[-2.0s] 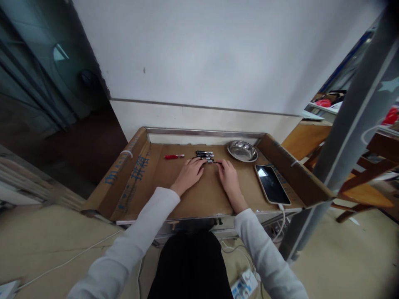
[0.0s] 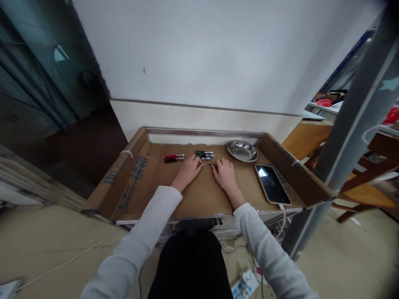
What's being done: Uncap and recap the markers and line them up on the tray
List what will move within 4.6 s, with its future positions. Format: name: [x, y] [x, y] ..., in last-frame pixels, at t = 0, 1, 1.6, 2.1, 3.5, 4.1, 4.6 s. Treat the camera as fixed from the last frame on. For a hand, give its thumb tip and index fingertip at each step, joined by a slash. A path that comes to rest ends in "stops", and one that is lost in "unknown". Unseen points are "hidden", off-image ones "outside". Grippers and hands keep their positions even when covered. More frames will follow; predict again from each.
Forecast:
black marker: [203, 159] [201, 169] [200, 164] [178, 162] [174, 161] stops
left hand: [202, 165]/[203, 165] [207, 170]/[205, 167] [204, 164]/[203, 157] [187, 162]/[186, 162] [203, 162]/[204, 161] [204, 159]/[207, 159] [203, 160]/[207, 153]
right hand: [213, 166]/[214, 166] [218, 165]/[217, 165] [207, 172]/[206, 157] [214, 163]/[210, 157] stops

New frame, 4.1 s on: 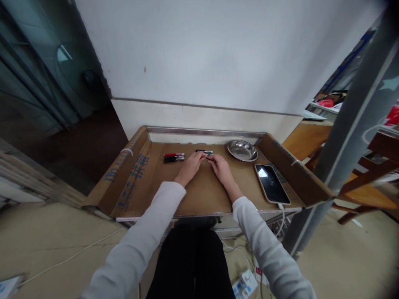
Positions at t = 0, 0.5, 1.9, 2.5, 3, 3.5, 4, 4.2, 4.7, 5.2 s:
black marker: [204, 157] [204, 155] [174, 162] stops
black marker: [204, 151] [204, 151] [204, 151] [204, 151] [205, 152] [205, 157] [203, 163] [203, 162] [195, 161] [170, 167]
left hand: [204, 158]/[207, 158] [202, 159]/[207, 152] [179, 164]/[179, 161] [198, 163]/[200, 163] [206, 159]/[209, 153] [208, 158]/[209, 153] [205, 165]/[206, 163] [204, 165]/[205, 163] [198, 164]/[200, 160] [175, 169]/[179, 163]
right hand: [210, 161]/[207, 160] [212, 160]/[208, 158] [213, 161]/[209, 153] [210, 161]/[209, 160] [210, 160]/[207, 157] [217, 161]/[214, 160] [216, 165]/[214, 164] [216, 164]/[213, 163] [208, 171]/[210, 152] [211, 168]/[208, 161]

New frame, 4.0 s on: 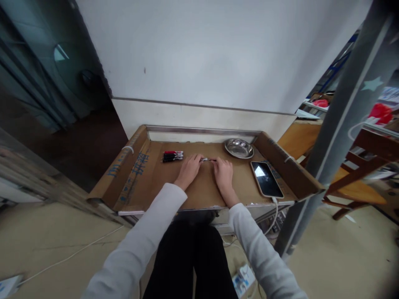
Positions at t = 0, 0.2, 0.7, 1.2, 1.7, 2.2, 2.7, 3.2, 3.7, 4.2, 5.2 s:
black marker: [202, 159] [202, 159] [194, 158] [170, 164] [171, 163] [171, 163] [176, 166] [203, 151] [200, 148] [198, 152] [200, 153]
left hand: [203, 162]/[205, 160] [202, 162]/[204, 160] [197, 161]/[199, 157] [175, 166]/[179, 160] [197, 169]/[200, 162] [174, 168]/[176, 161] [178, 168]/[176, 166] [200, 147]/[200, 142] [192, 142]/[192, 138] [194, 155]/[198, 151] [196, 155]/[197, 153]
right hand: [214, 161]/[212, 161] [214, 161]/[212, 160] [207, 168]/[208, 149] [209, 165]/[207, 158] [209, 163]/[209, 157] [210, 163]/[209, 157] [212, 159]/[208, 157] [205, 152]/[202, 149] [207, 152]/[204, 149] [200, 159]/[196, 156] [209, 157]/[209, 155]

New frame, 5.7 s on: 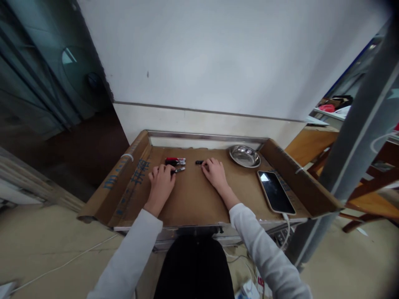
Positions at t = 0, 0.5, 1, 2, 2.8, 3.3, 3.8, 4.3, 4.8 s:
black marker: [176, 164] [176, 164] [176, 164] [176, 164] [176, 164] [176, 164] [176, 164] [176, 164] [195, 170]
black marker: [176, 170] [206, 162] [202, 157] [209, 169] [207, 166] [204, 166] stops
left hand: [174, 175]/[174, 171] [209, 161]/[207, 151] [192, 150]/[192, 146] [208, 171]/[208, 171] [211, 173]/[212, 172] [201, 167]/[203, 167] [199, 166]/[201, 165] [175, 167]/[175, 163] [199, 171]/[200, 168]
right hand: [204, 166]/[204, 166] [207, 159]/[205, 161] [209, 161]/[206, 158] [226, 155]/[229, 156] [216, 161]/[217, 161] [210, 171]/[208, 169] [210, 165]/[208, 165] [203, 167]/[204, 167] [202, 163]/[200, 163]

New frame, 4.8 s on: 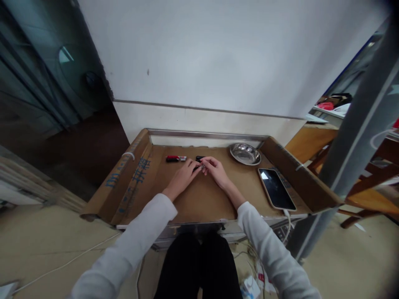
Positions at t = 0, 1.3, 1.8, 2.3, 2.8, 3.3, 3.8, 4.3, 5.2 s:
black marker: [176, 160] [176, 160] [176, 160] [176, 160] [176, 160] [179, 162] [206, 168] [211, 170] [203, 162]
black marker: [197, 168] [206, 175] [208, 170] [206, 169] stops
left hand: [200, 170]/[201, 167] [204, 174]/[207, 175] [199, 171]/[203, 169] [202, 171]/[201, 170] [190, 164]/[190, 162] [183, 164]/[180, 163] [205, 170]/[205, 160] [205, 169]/[204, 163] [196, 161]/[192, 158]
right hand: [204, 162]/[201, 161] [217, 160]/[215, 153] [207, 177]/[203, 164] [213, 172]/[212, 171] [214, 170]/[213, 169] [210, 170]/[206, 167] [214, 168]/[212, 164] stops

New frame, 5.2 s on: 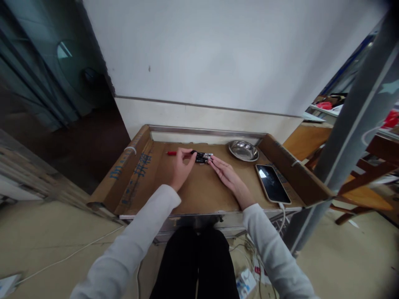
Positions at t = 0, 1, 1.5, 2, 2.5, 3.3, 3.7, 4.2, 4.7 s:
red marker: [175, 154] [175, 154] [175, 154] [177, 153] [195, 153] [198, 157] [200, 162] [203, 172] [206, 169]
black marker: [202, 155] [205, 168] [204, 163] stops
left hand: [196, 155]/[192, 152] [202, 170]/[203, 168] [203, 165]/[203, 163] [174, 157]/[174, 150] [188, 156]/[189, 154] [192, 154]/[188, 149] [198, 161]/[195, 159] [199, 174]/[201, 171] [203, 166]/[204, 166]
right hand: [214, 162]/[212, 157] [211, 170]/[210, 168] [214, 166]/[210, 164] [218, 168]/[211, 168] [216, 163]/[213, 159] [212, 166]/[209, 162] [217, 165]/[216, 162] [206, 175]/[204, 173] [210, 173]/[207, 174]

